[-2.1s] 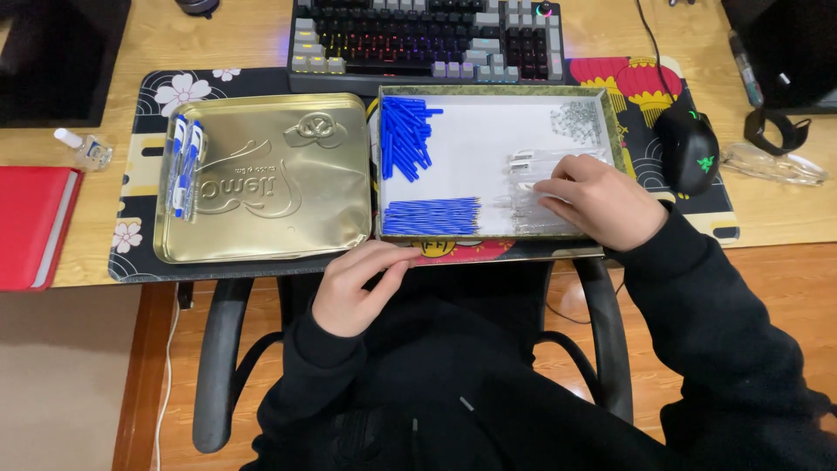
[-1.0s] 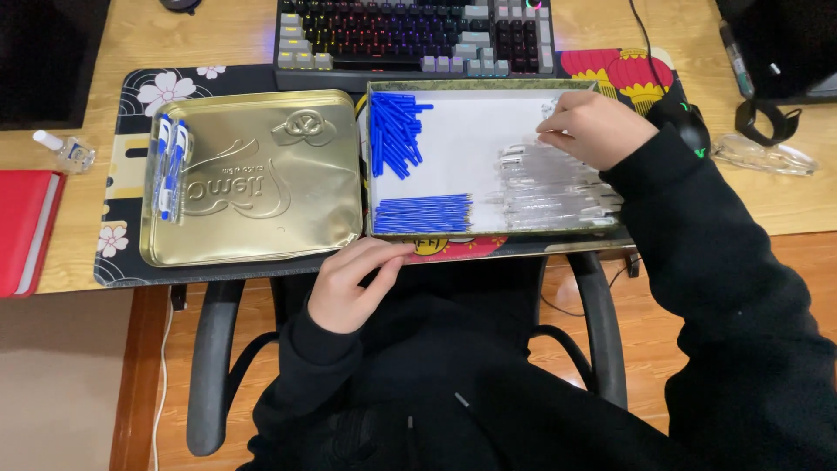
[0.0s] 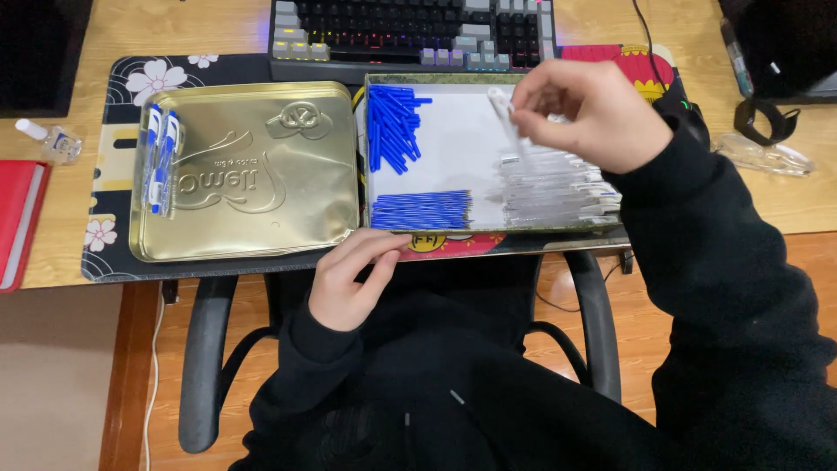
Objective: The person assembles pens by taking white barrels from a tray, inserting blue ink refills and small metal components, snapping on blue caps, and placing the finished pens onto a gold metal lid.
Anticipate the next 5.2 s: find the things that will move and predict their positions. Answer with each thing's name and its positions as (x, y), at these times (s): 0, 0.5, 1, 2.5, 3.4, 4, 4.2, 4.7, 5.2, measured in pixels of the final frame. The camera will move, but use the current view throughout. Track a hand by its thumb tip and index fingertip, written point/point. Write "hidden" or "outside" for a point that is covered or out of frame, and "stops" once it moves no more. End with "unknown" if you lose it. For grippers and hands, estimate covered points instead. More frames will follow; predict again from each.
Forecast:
clear pen barrel with white clip: (505, 122) (425, 264) (403, 250) (430, 247) (420, 270) (416, 263) (416, 262) (402, 246) (402, 248)
left hand: (394, 251)/(408, 237) (431, 280)/(437, 266) (413, 270)/(415, 259) (409, 263)/(420, 240) (421, 274)/(439, 247) (416, 268)/(436, 241) (412, 268)/(434, 243) (398, 259)/(413, 228) (397, 259)/(412, 229)
right hand: (515, 119)/(510, 106) (446, 240)/(446, 227) (568, 99)/(577, 104) (552, 94)/(550, 99) (448, 256)/(436, 257) (449, 238)/(447, 243) (446, 242)/(446, 247) (420, 202)/(423, 189) (423, 201)/(426, 196)

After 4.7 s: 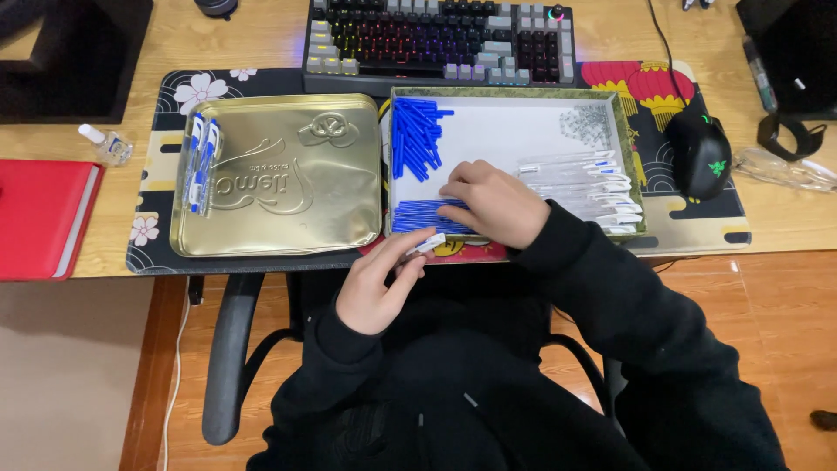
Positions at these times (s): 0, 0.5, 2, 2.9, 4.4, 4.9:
clear pen barrel with white clip: (424, 246) (423, 247) (409, 263) (411, 269) (400, 257) (400, 258)
thin blue ink refill: hidden hidden (482, 235) (469, 263) hidden hidden
left hand: (419, 259)/(435, 229) (418, 259)/(433, 229) (428, 262)/(435, 250) (434, 264)/(442, 258) (419, 255)/(415, 226) (421, 256)/(419, 230)
right hand: (441, 207)/(444, 195) (444, 207)/(447, 202) (484, 241)/(483, 186) (474, 265)/(455, 259) (452, 144)/(440, 122) (457, 126)/(457, 106)

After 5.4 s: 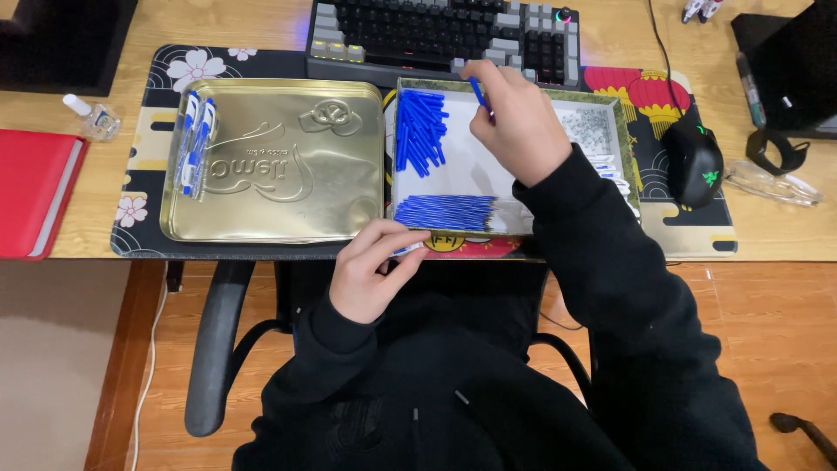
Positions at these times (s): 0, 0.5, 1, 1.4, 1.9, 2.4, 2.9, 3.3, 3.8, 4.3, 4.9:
clear pen barrel with white clip: (403, 250) (400, 253) (401, 257) (401, 259) (401, 254) (401, 254) (409, 256) (364, 232) (357, 262) (344, 259) (289, 201)
blue pen cap: (480, 96) (466, 161) (448, 245) (443, 250) (435, 241) (433, 243) (428, 251) (373, 228) (337, 225) (304, 222) (227, 218)
left hand: (423, 251)/(426, 235) (419, 248)/(425, 236) (421, 254)/(426, 240) (422, 256)/(427, 246) (420, 251)/(423, 240) (422, 249)/(426, 238) (430, 255)/(427, 245) (379, 232)/(378, 227) (323, 214)/(333, 251) (292, 214)/(316, 247) (262, 203)/(251, 196)
right hand: (489, 106)/(466, 74) (448, 224)/(422, 221) (430, 251)/(423, 247) (426, 261)/(422, 250) (433, 245)/(421, 238) (437, 245)/(434, 233) (440, 258)/(424, 239) (455, 261)/(437, 239) (449, 286)/(445, 283) (443, 294)/(438, 293) (446, 298)/(441, 295)

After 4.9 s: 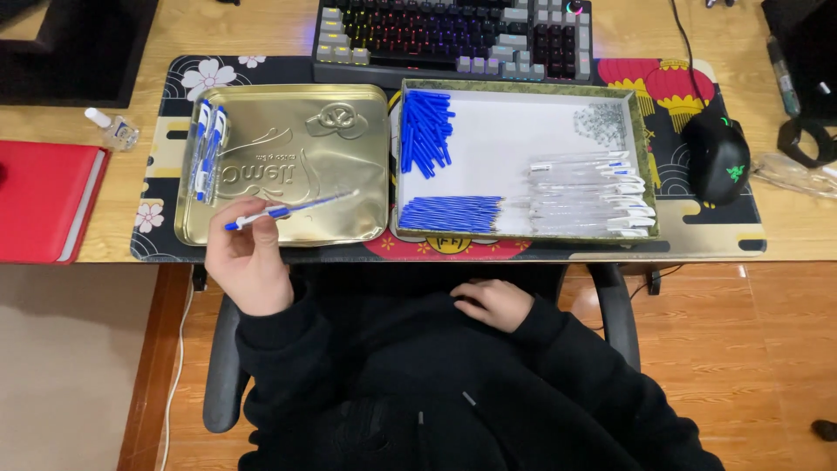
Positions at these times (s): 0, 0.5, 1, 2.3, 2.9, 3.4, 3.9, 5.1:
clear pen barrel with white clip: (290, 209) (284, 194) (277, 171) (224, 139) (223, 152) stops
blue pen cap: (232, 226) hidden hidden hidden (217, 193) stops
clear pen barrel with white clip: hidden hidden hidden hidden hidden hidden (577, 180) (391, 252)
left hand: (265, 211)/(256, 204) (280, 189)/(274, 188) (263, 192)/(266, 181) (250, 174)/(228, 166) (325, 207)/(332, 194) (350, 218)/(358, 204) (361, 221)/(370, 209) (398, 252)/(411, 253)
right hand: (456, 300)/(451, 297) (455, 301)/(451, 296) (456, 300)/(452, 295) (460, 315)/(453, 303) (574, 199)/(571, 169) (575, 195)/(572, 181) (579, 192)/(581, 169) (585, 128)/(592, 129)

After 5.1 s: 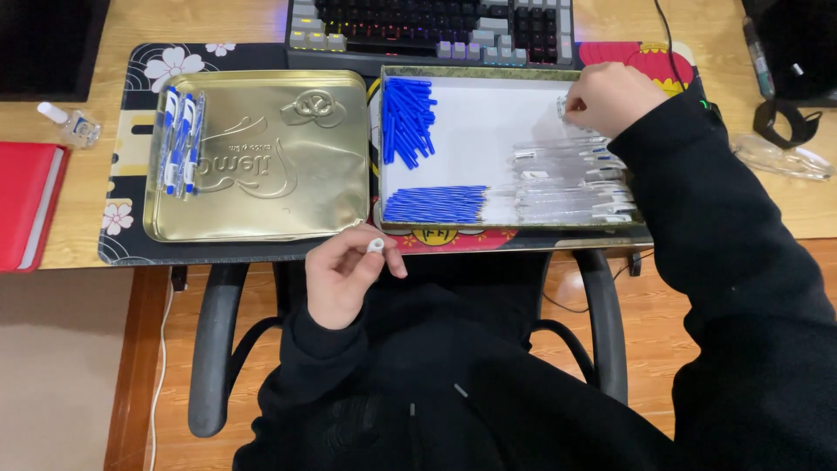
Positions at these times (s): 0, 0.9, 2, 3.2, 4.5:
clear pen barrel with white clip: (375, 247) (423, 259) (411, 250) (405, 249) (377, 240)
thin blue ink refill: hidden hidden hidden (417, 182) (418, 212)
left hand: (382, 247)/(395, 248) (435, 259)/(447, 239) (423, 255)/(424, 237) (416, 254)/(421, 238) (396, 232)/(396, 219)
right hand: (567, 114)/(574, 115) (495, 210)/(488, 204) (434, 223)/(434, 219) (426, 183)/(430, 185) (424, 215)/(426, 176)

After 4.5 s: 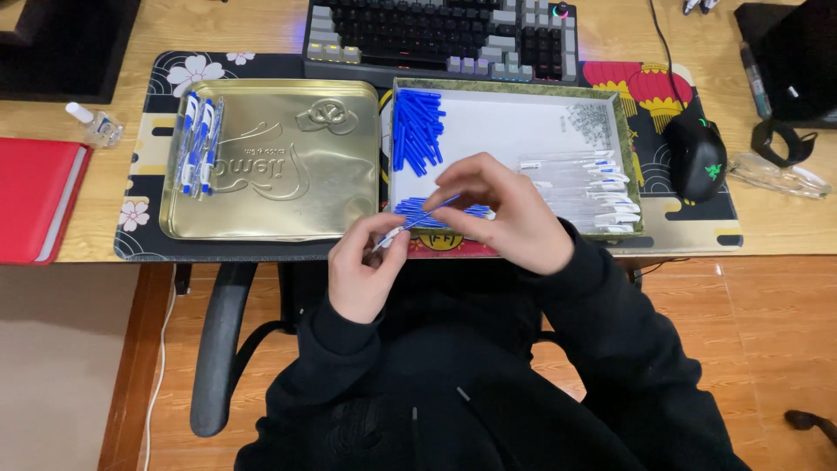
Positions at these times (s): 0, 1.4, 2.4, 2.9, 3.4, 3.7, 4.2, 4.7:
clear pen barrel with white clip: (387, 239) (385, 242) (410, 258) (429, 265) (421, 264) (422, 267) (422, 267) (411, 261)
blue pen cap: hidden (441, 129) (473, 247) (484, 249) (460, 253) (461, 257) (449, 261) (427, 252)
left hand: (406, 232)/(406, 220) (405, 235)/(406, 221) (430, 250)/(443, 235) (447, 264)/(453, 246) (439, 261)/(445, 249) (444, 262)/(445, 254) (444, 263)/(447, 253) (438, 257)/(437, 244)
right hand: (435, 215)/(438, 177) (450, 141)/(442, 122) (472, 252)/(452, 233) (474, 256)/(467, 248) (475, 257)/(465, 238) (472, 257)/(468, 248) (454, 262)/(451, 258) (443, 271)/(427, 242)

